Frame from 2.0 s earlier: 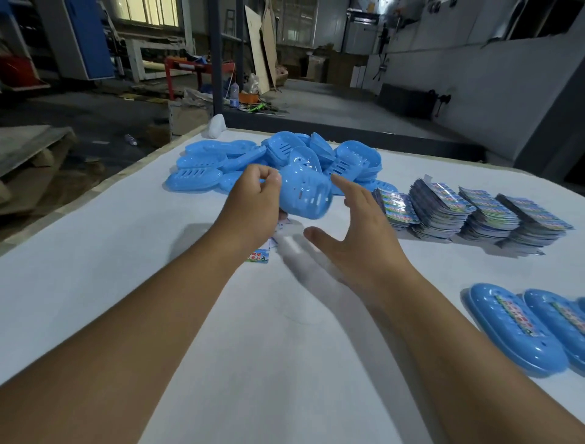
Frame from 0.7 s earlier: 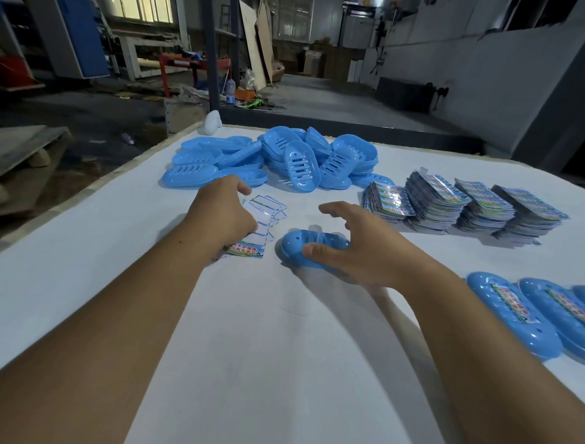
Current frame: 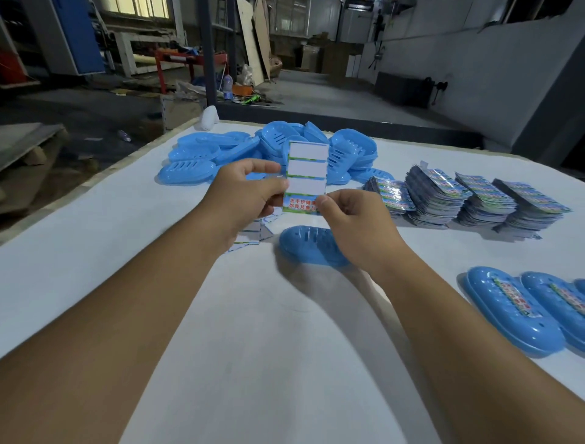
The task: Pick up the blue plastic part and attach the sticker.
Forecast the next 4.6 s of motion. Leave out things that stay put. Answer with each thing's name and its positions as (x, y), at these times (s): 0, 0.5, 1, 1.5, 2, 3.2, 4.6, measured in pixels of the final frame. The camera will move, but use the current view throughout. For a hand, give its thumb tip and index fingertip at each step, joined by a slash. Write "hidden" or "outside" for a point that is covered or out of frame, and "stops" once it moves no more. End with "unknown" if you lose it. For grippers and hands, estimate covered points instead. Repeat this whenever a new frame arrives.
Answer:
mostly empty sticker sheet: (305, 178) (316, 180) (313, 178) (309, 177) (305, 177) (247, 218) hidden
small colorful sticker: (302, 204) (313, 206) (309, 204) (310, 207) (309, 208) (318, 211) (312, 198)
left hand: (287, 181)/(281, 170) (298, 197)/(297, 177) (307, 201)/(306, 180) (314, 202)/(307, 183) (310, 202)/(305, 182) (226, 206)/(219, 190) (301, 187)/(296, 204)
right hand: (321, 196)/(327, 224) (328, 197)/(330, 219) (307, 194)/(309, 216) (316, 198)/(312, 221) (318, 199)/(313, 224) (331, 205)/(328, 223) (329, 192)/(328, 211)

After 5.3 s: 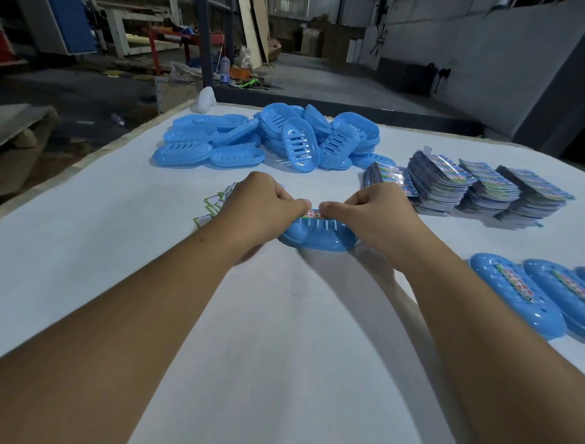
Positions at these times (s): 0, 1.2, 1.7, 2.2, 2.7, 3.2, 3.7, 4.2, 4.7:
blue slotted plastic soap dish lid: (317, 231) (317, 231) (320, 228) (373, 231) (445, 270) (478, 269) (499, 287) stops
blue slotted plastic soap dish lid: (300, 145) (300, 145) (300, 145) (300, 145) (300, 145) (300, 145) (300, 145) (297, 140) (308, 171)
small colorful sticker: (314, 214) (317, 220) (319, 221) (378, 227) (416, 243) (456, 259) (497, 277) stops
left hand: (309, 202)/(293, 215) (314, 207)/(288, 215) (300, 192)/(284, 202) (303, 191)/(290, 199) (308, 197)/(297, 202) (309, 198)/(298, 204) (300, 193)/(289, 199) (277, 176)/(270, 181) (294, 202)/(289, 141)
right hand: (321, 204)/(347, 226) (318, 211)/(350, 220) (299, 240)/(311, 198) (343, 230)/(371, 214) (418, 266)/(444, 242) (443, 260)/(464, 237) (308, 204)/(312, 186) (281, 184)/(288, 180) (321, 163)/(316, 141)

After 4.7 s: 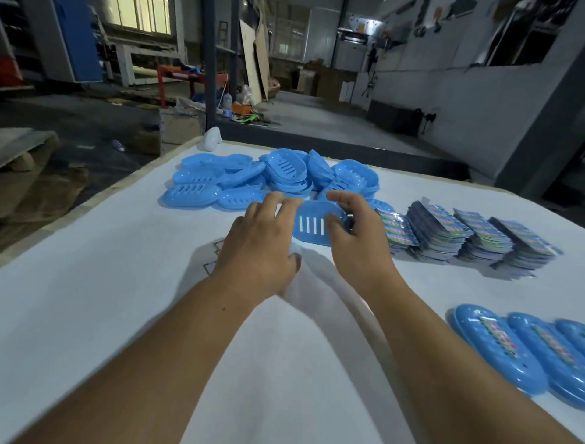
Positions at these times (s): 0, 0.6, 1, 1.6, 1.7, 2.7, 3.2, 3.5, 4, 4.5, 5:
blue slotted plastic soap dish lid: (318, 222) (328, 268) (327, 278) stops
colorful sticker sheet: (397, 228) (397, 228) (397, 228) (393, 225) (393, 224) (317, 229) (340, 250) (338, 251) (336, 258) (339, 264) (322, 261)
small colorful sticker: hidden hidden hidden hidden hidden (314, 227) (332, 221) (330, 222) (329, 227) (326, 233) (330, 229)
small colorful sticker: hidden hidden hidden hidden hidden hidden (335, 239) (333, 241) (331, 246) (331, 256) (320, 248)
left hand: (302, 250)/(299, 193) (336, 293)/(330, 237) (335, 300)/(334, 257) (338, 296)/(334, 260) (339, 296)/(333, 260) (293, 211)/(296, 237) (320, 236)/(324, 247) (306, 221)/(314, 232) (312, 222)/(317, 235) (318, 227)/(322, 240) (298, 225)/(300, 246)
right hand: (330, 214)/(325, 195) (344, 253)/(334, 251) (334, 256)/(331, 261) (394, 247)/(395, 253) (399, 243)/(399, 256) (335, 226)/(330, 235) (339, 221)/(345, 210) (337, 220)/(346, 212) (333, 221)/(340, 228) (329, 218)/(323, 235) (337, 219)/(332, 241)

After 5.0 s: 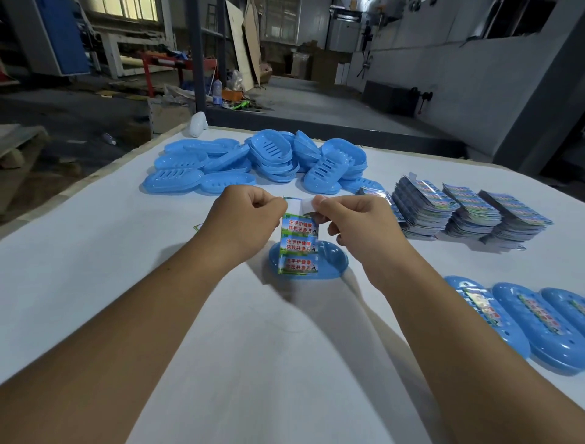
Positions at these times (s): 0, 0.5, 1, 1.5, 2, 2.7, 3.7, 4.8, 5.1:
colorful sticker sheet: (299, 237) (273, 234) (231, 246) (241, 257) stops
small colorful sticker: (309, 206) (327, 203) (319, 203) (302, 218) (306, 219) (300, 214) (307, 249) (307, 251) (312, 252)
small colorful sticker: (299, 226) (276, 222) (238, 234) hidden hidden hidden hidden hidden hidden
left hand: (276, 204)/(278, 224) (254, 196)/(256, 220) (217, 209)/(202, 223) (308, 211)/(306, 217) (298, 205)/(297, 211) (293, 198)/(289, 205) (299, 234)/(281, 251) (305, 238)/(279, 244) (293, 232)/(278, 239)
right hand: (316, 195)/(311, 217) (326, 198)/(321, 211) (327, 196)/(325, 210) (307, 202)/(309, 220) (303, 202)/(305, 217) (311, 207)/(319, 226) (310, 237)/(344, 249) (303, 244)/(340, 247) (328, 237)/(346, 249)

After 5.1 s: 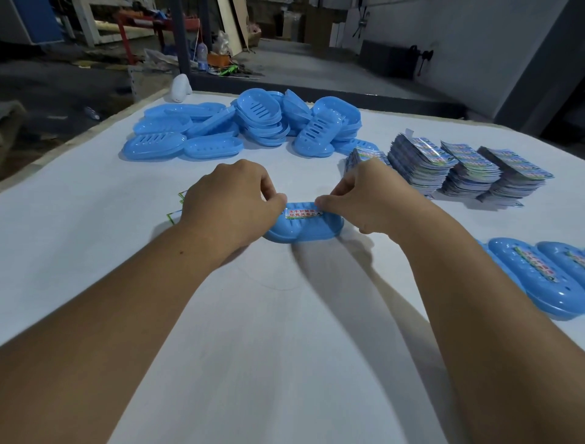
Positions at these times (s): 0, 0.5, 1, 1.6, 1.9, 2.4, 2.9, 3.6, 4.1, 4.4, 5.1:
blue slotted plastic soap dish lid: (303, 222) (300, 222) (405, 251) (467, 260) stops
blue slotted plastic soap dish lid: (259, 106) (259, 106) (259, 106) (259, 106) (259, 106) (259, 106) (259, 106) (259, 106) (263, 101) (255, 102) (291, 173)
small colorful sticker: (303, 212) (304, 214) (405, 250) (460, 255) (462, 257) stops
left hand: (282, 193)/(267, 201) (273, 183)/(268, 192) (285, 186)/(274, 195) (287, 190)/(274, 201) (287, 191)/(276, 199) (284, 199)/(267, 206) (280, 200)/(267, 203) (262, 121)/(256, 114) (265, 110)/(267, 121) (253, 101)/(262, 108) (258, 172)/(280, 165)
right hand: (319, 197)/(338, 210) (287, 242)/(284, 194) (366, 254)/(398, 228) (415, 254)/(441, 224) (399, 233)/(418, 212) (307, 204)/(312, 195) (303, 209)/(306, 211) (301, 207)/(305, 207) (298, 202)/(301, 196) (303, 203)/(305, 198) (293, 184)/(308, 140)

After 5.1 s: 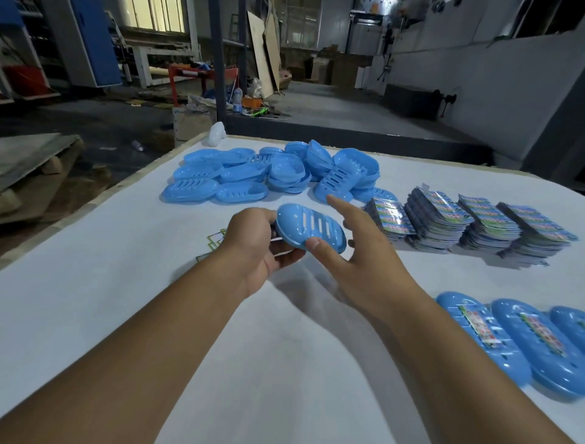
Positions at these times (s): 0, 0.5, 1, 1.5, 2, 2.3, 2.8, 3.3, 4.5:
blue slotted plastic soap dish lid: (310, 228) (318, 250) (316, 268) stops
colorful sticker sheet: (251, 256) (251, 256) (251, 256) (249, 250) (286, 212) (310, 228) (324, 232) (319, 227) (246, 257)
small colorful sticker: (256, 244) (256, 244) (256, 244) (271, 226) (288, 204) (311, 219) (324, 222) (319, 221) (310, 237)
left hand: (279, 224)/(300, 219) (284, 222)/(286, 223) (256, 233)/(224, 223) (256, 242)/(234, 214) (272, 189)/(258, 179) (289, 209)/(283, 199) (312, 215)/(300, 198) (313, 212)/(300, 197) (241, 216)/(235, 206)
right hand: (311, 239)/(327, 197) (311, 264)/(321, 229) (304, 282)/(318, 242) (308, 269)/(323, 229) (319, 234)/(319, 239) (329, 223)/(321, 245) (331, 218)/(333, 233) (326, 217)/(319, 231) (318, 228)/(323, 248)

